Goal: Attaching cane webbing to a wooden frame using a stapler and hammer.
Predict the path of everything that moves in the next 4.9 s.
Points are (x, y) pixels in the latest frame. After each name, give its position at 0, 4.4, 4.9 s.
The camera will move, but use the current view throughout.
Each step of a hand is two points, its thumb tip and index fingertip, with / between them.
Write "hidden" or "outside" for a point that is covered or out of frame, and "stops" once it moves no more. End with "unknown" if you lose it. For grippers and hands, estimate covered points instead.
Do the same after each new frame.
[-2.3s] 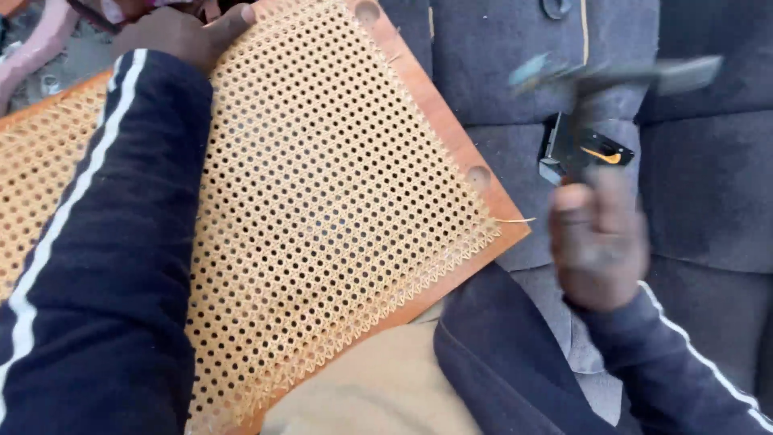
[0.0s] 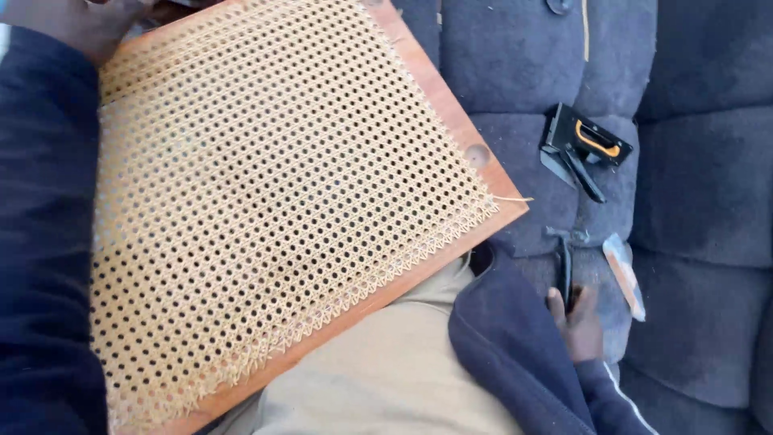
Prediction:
black-handled hammer: (565, 266) (403, 46) hidden
right hand: (559, 290)/(573, 295) (469, 49)/(484, 64) unknown

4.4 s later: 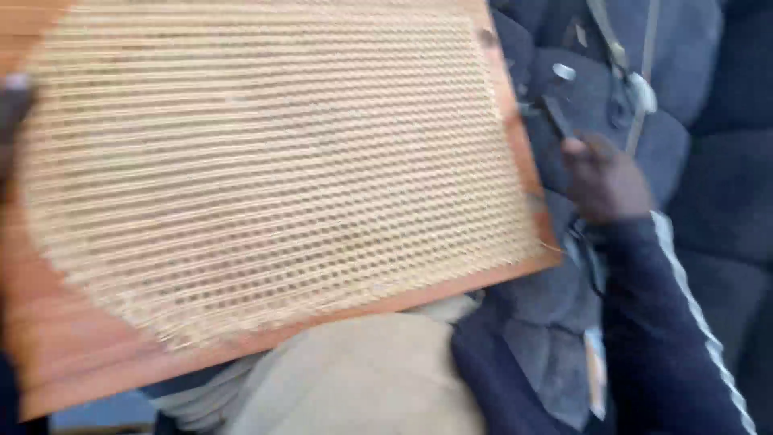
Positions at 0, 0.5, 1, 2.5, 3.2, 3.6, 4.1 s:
wooden frame with cane webbing: hidden hidden (359, 133) (298, 162) stops
black-handled hammer: (556, 123) hidden hidden (601, 223) stops
black and orange staple gun: (585, 251) (585, 251) hidden (580, 265) (552, 281) (531, 277) (535, 274)

